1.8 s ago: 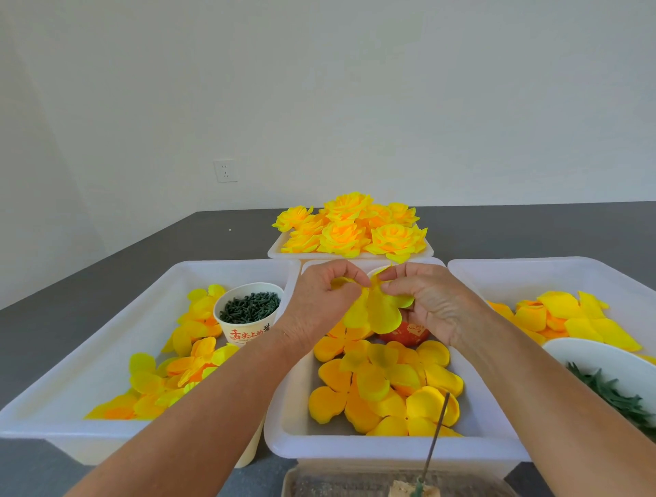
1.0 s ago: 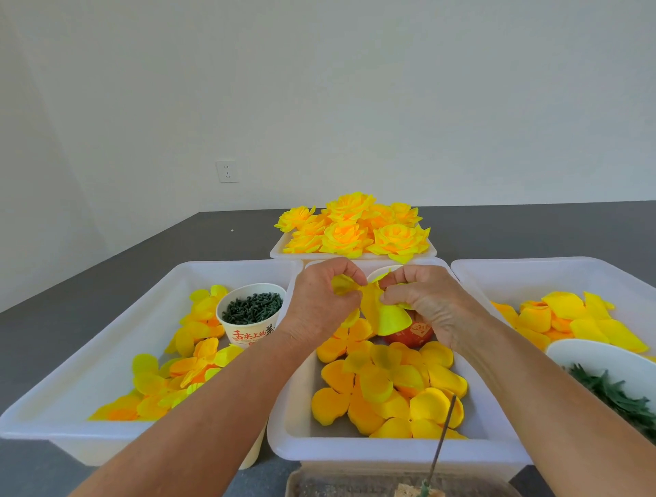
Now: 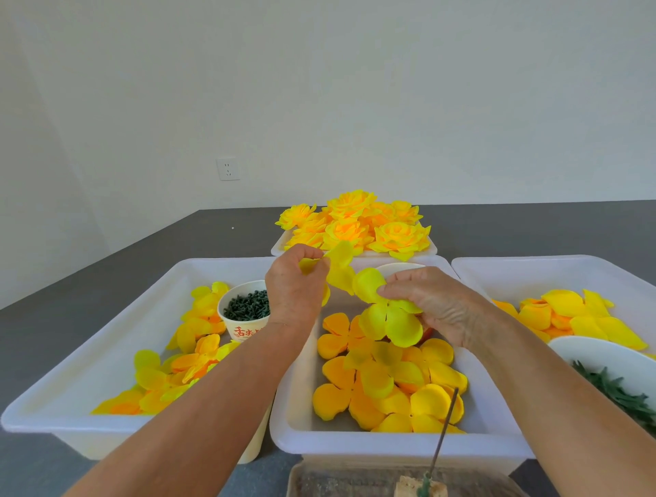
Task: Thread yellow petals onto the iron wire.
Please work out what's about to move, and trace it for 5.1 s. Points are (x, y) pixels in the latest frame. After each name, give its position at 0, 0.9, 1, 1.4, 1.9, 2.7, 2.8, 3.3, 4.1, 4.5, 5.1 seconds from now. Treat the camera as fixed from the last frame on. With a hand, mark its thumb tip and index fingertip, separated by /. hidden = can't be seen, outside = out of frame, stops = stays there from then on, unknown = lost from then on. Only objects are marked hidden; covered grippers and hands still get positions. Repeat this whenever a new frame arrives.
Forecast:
yellow rounded four-lobed petal: (333, 268) (346, 273) (343, 271) (336, 269) (335, 269) (334, 266) (334, 266) (335, 265) (343, 268) (370, 267) (388, 272)
yellow rounded four-lobed petal: (388, 305) (386, 316) (382, 318) (382, 317) (379, 309) (382, 316) (385, 316) (380, 322) (370, 362) (353, 384) (353, 384)
left hand: (326, 253)/(327, 256) (343, 268)/(337, 255) (342, 264)/(337, 253) (332, 257)/(329, 251) (325, 256)/(329, 250) (323, 255)/(327, 250) (323, 255)/(328, 250) (324, 254)/(328, 250) (335, 266)/(333, 256) (357, 270)/(361, 262) (383, 296)/(378, 296)
right hand: (373, 293)/(372, 294) (368, 317)/(371, 308) (368, 315)/(367, 309) (375, 312)/(367, 299) (376, 303)/(370, 294) (372, 313)/(370, 301) (371, 315)/(373, 303) (373, 317)/(369, 308) (346, 351)/(360, 355) (370, 278)/(371, 287) (391, 268)/(393, 268)

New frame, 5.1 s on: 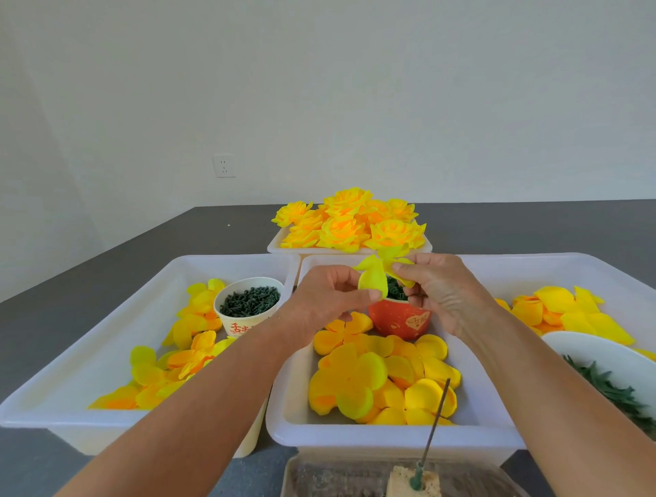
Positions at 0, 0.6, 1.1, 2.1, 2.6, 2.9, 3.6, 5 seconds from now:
yellow rounded four-lobed petal: (383, 268) (379, 284) (417, 321) (437, 346) (444, 352) stops
stack of pointed yellow petals: hidden hidden hidden hidden hidden (549, 310) (555, 304) (494, 275)
left hand: (379, 292)/(374, 293) (364, 370)/(375, 354) (373, 354)/(374, 351) (417, 292)/(418, 296) (455, 256)/(454, 262) (460, 271)/(462, 278) (468, 283)/(469, 289) (489, 274)/(457, 248)
right hand: (386, 265)/(389, 265) (385, 278)/(394, 271) (430, 314)/(424, 305) (448, 313)/(439, 312) (472, 269)/(468, 279) (550, 272)/(542, 282) (543, 328)/(573, 321) (510, 279)/(499, 269)

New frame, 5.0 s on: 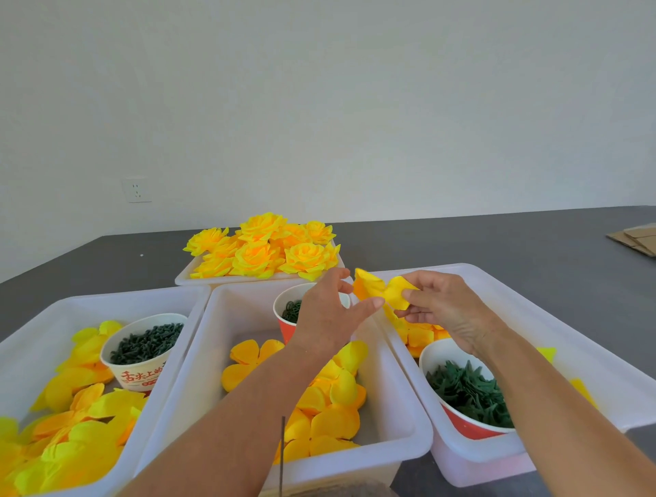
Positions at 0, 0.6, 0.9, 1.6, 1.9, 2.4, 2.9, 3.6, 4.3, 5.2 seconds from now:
stack of pointed yellow petals: (383, 293) (376, 297) (364, 293) (355, 278) (387, 287) (384, 285) (380, 288) (376, 280) (365, 291) (370, 286)
left hand: (380, 293)/(355, 269) (359, 279)/(363, 289) (353, 271)/(356, 290) (356, 281)/(354, 274) (350, 271)/(328, 257) (384, 287)/(385, 280) (379, 284)/(379, 287) (355, 272)/(357, 270) (361, 286)/(361, 278) (385, 287)/(378, 288)
right hand: (400, 295)/(389, 286) (388, 277)/(377, 274) (362, 288)/(362, 287) (365, 287)/(361, 286) (377, 275)/(386, 281) (379, 257)/(383, 285) (370, 275)/(377, 283) (384, 259)/(375, 275) (363, 276)/(370, 284) (366, 281)/(378, 295)

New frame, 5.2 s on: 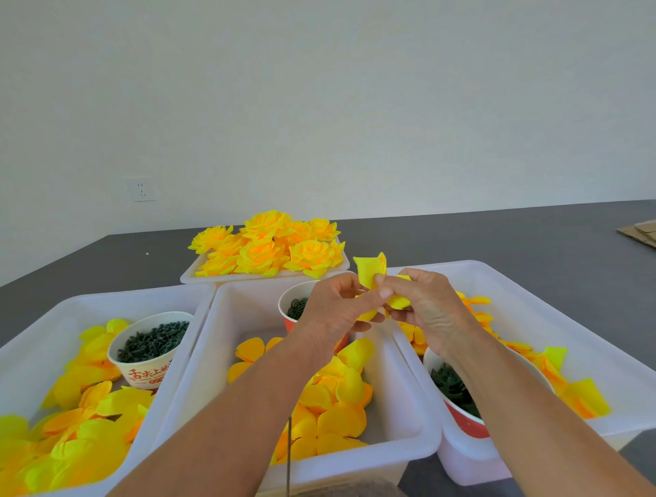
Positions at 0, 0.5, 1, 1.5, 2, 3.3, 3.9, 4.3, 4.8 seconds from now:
stack of pointed yellow petals: (376, 284) (368, 284) (373, 289) (377, 295) (415, 275) (418, 274) (436, 270) (450, 275) (443, 287)
single pointed yellow-green petal: hidden hidden hidden hidden (327, 278) (360, 278) (379, 272) (411, 283) (416, 304)
left hand: (391, 284)/(384, 286) (350, 274)/(352, 270) (353, 285)/(359, 282) (367, 291)/(365, 286) (325, 270)/(329, 271) (355, 277)/(347, 288) (354, 277)/(353, 284) (356, 279)/(358, 287) (355, 278)/(359, 288)
right hand: (372, 278)/(385, 292) (374, 271)/(384, 285) (387, 288)/(406, 298) (385, 283)/(400, 295) (429, 269)/(431, 241) (401, 261)/(407, 271) (421, 255)/(426, 273) (439, 258)/(444, 279) (445, 288)/(437, 302)

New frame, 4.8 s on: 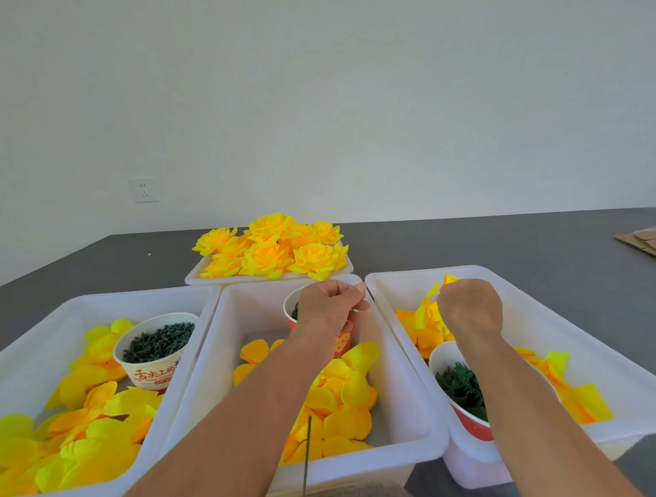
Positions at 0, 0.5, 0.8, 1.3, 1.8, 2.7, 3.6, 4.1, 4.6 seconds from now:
stack of pointed yellow petals: (447, 291) (461, 279) (403, 292) (380, 288) (388, 291) (384, 296) stops
single pointed yellow-green petal: (429, 307) (419, 337) stops
left hand: (361, 282)/(365, 291) (361, 281)/(364, 290) (380, 278)/(374, 285) (368, 283)/(360, 281) (369, 278)/(356, 275) (385, 292)/(377, 286) (363, 283)/(373, 292) (366, 285)/(372, 290) (376, 279)/(379, 280)
right hand: (449, 292)/(442, 306) (472, 290)/(478, 269) (393, 279)/(395, 271) (387, 293)/(382, 282) (382, 289)/(390, 282) (382, 282)/(375, 286) (388, 269)/(370, 282) (384, 275)/(377, 289) (382, 275)/(376, 289)

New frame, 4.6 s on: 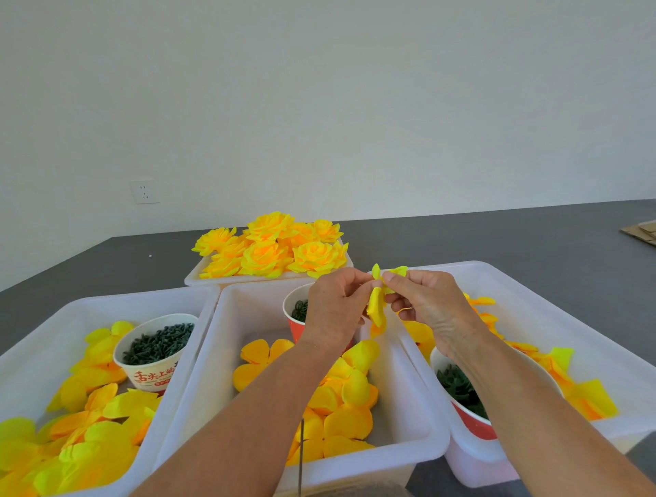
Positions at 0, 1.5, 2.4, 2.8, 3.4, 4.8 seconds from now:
left hand: (375, 276)/(378, 278) (361, 281)/(360, 281) (375, 288)/(367, 282) (365, 286)/(366, 286) (357, 279)/(365, 284) (369, 289)/(372, 298)
right hand: (381, 272)/(375, 287) (385, 287)/(389, 271) (381, 293)/(389, 286) (389, 289)/(382, 283) (379, 282)/(387, 288) (391, 264)/(410, 291)

